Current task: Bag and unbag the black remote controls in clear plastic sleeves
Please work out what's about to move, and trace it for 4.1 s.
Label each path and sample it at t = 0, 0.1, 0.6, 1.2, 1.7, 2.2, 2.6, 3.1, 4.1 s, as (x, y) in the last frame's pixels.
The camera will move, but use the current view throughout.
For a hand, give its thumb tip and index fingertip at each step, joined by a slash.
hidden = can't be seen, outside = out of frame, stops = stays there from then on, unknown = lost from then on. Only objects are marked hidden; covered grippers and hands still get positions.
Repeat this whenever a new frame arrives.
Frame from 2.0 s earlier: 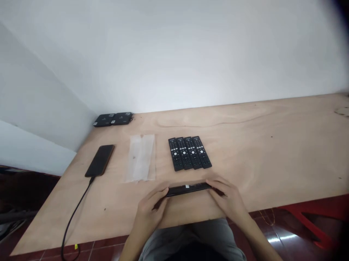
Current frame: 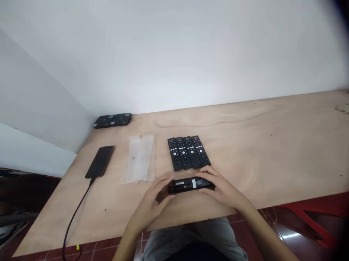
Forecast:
black remote control: (192, 184) (192, 184) (194, 183) (191, 183) (191, 183) (191, 184) (188, 186) (188, 188) (171, 180)
left hand: (171, 194)/(174, 178) (170, 194)/(172, 178) (165, 190)/(164, 177) (165, 191)/(166, 178) (166, 191)/(166, 177) (166, 191)/(164, 177) (173, 194)/(178, 181) (177, 197)/(182, 183) (174, 192)/(174, 180)
right hand: (200, 189)/(193, 176) (200, 189)/(193, 177) (201, 188)/(194, 175) (198, 188)/(192, 176) (199, 188)/(193, 176) (199, 188)/(193, 176) (197, 192)/(190, 179) (195, 194)/(188, 181) (182, 184)/(176, 182)

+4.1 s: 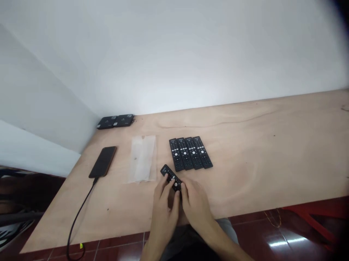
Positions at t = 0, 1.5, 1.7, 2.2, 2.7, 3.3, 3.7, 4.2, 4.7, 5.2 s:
black remote control: (173, 180) (166, 152) stops
black remote control: (176, 154) (176, 154) (179, 159) (191, 189) (198, 198) (188, 187) (188, 189) (189, 189) (190, 187) (191, 186)
left hand: (176, 192)/(176, 180) (170, 171)/(182, 159) (173, 177)/(186, 166) (189, 207)/(201, 199) (196, 202)/(202, 192) (179, 189)/(176, 182) (179, 191)/(177, 184) (178, 194)/(179, 183) (170, 194)/(169, 182) (164, 194)/(162, 181)
right hand: (185, 184)/(178, 182) (193, 175)/(189, 161) (194, 175)/(190, 161) (204, 188)/(194, 175) (210, 208)/(201, 196) (198, 192)/(196, 176) (196, 196)/(193, 182) (197, 197)/(194, 182) (196, 194)/(195, 181) (198, 192)/(197, 179)

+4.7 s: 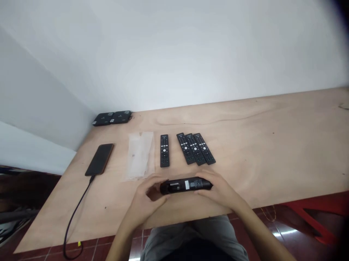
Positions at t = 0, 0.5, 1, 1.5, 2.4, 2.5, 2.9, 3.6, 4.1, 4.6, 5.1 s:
black remote control: (189, 185) (190, 184) (190, 184) (190, 184) (188, 187) (189, 187) (189, 185) (191, 176) (174, 159) (174, 154) (174, 154)
black remote control: (185, 149) (185, 149) (185, 149) (185, 149) (185, 149) (185, 149) (185, 149) (185, 149) (185, 149) (185, 149) (197, 173)
left hand: (168, 192)/(167, 180) (162, 192)/(160, 179) (162, 192)/(161, 178) (163, 192)/(162, 178) (178, 196)/(183, 183) (178, 195)/(183, 181) (171, 183)/(170, 173) (170, 175)/(172, 164) (170, 175)/(173, 167) (174, 178)/(176, 170) (174, 178)/(176, 167)
right hand: (195, 191)/(193, 178) (196, 189)/(195, 177) (196, 189)/(195, 178) (197, 189)/(195, 176) (195, 195)/(192, 179) (195, 195)/(193, 179) (199, 185)/(192, 182) (197, 193)/(191, 181) (179, 177)/(173, 167) (190, 169)/(186, 162) (200, 187)/(198, 181)

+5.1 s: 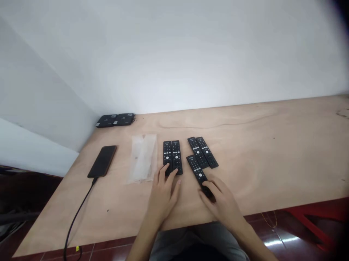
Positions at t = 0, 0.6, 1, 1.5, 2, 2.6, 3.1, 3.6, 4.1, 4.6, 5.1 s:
black remote control: (200, 176) (199, 196) (191, 195) (190, 192) (194, 188) (197, 185) (196, 185) (195, 187) (194, 190) (191, 192) (193, 193)
left hand: (177, 181)/(179, 170) (190, 200)/(187, 187) (187, 196)/(183, 190) (183, 193)/(181, 183) (177, 196)/(178, 183) (170, 196)/(166, 184) (170, 195)/(166, 180) (170, 197)/(166, 183) (173, 198)/(172, 183) (178, 199)/(183, 188) (179, 197)/(183, 186)
right hand: (203, 191)/(201, 185) (217, 191)/(209, 189) (199, 203)/(195, 183) (199, 198)/(194, 183) (202, 195)/(197, 183) (203, 191)/(200, 178) (203, 191)/(200, 177) (203, 196)/(198, 181) (200, 197)/(197, 181) (198, 200)/(194, 187) (201, 198)/(197, 194)

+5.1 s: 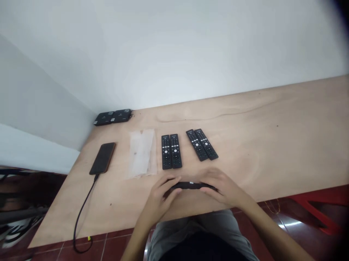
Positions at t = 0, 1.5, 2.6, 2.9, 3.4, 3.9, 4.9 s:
black remote control: (191, 186) (185, 152) (183, 150) stops
black remote control: (197, 145) (197, 145) (197, 145) (197, 145) (201, 156) (199, 154) (199, 154)
left hand: (178, 189)/(182, 178) (176, 176)/(180, 165) (177, 177)/(179, 165) (177, 177)/(178, 165) (177, 177)/(178, 166) (177, 177)/(179, 166) (170, 179)/(166, 197)
right hand: (201, 190)/(196, 186) (187, 172)/(187, 157) (194, 172)/(182, 161) (197, 167)/(190, 157) (204, 176)/(200, 166) (202, 178)/(195, 165) (204, 177)/(213, 194)

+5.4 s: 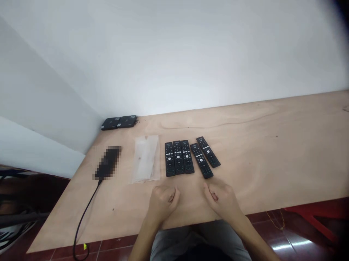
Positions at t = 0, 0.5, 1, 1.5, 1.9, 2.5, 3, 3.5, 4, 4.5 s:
black remote control: (202, 161) (201, 161) (212, 177) (216, 186) (192, 190) (189, 191) (190, 192) (194, 190) (202, 187) (201, 187)
left hand: (175, 187)/(170, 205) (175, 187)/(170, 204) (175, 188)/(170, 205) (179, 189)/(177, 193) (185, 193)/(184, 188) (183, 191)/(182, 188) (182, 192)/(181, 184) (181, 198)/(183, 183) (172, 196)/(171, 183) (171, 197)/(171, 184)
right hand: (206, 184)/(215, 203) (204, 177)/(205, 171) (221, 189)/(216, 175) (236, 188)/(228, 183) (209, 181)/(200, 178) (199, 199)/(193, 181) (201, 199)/(196, 183) (204, 198)/(199, 181) (211, 193)/(206, 180) (211, 193)/(205, 180)

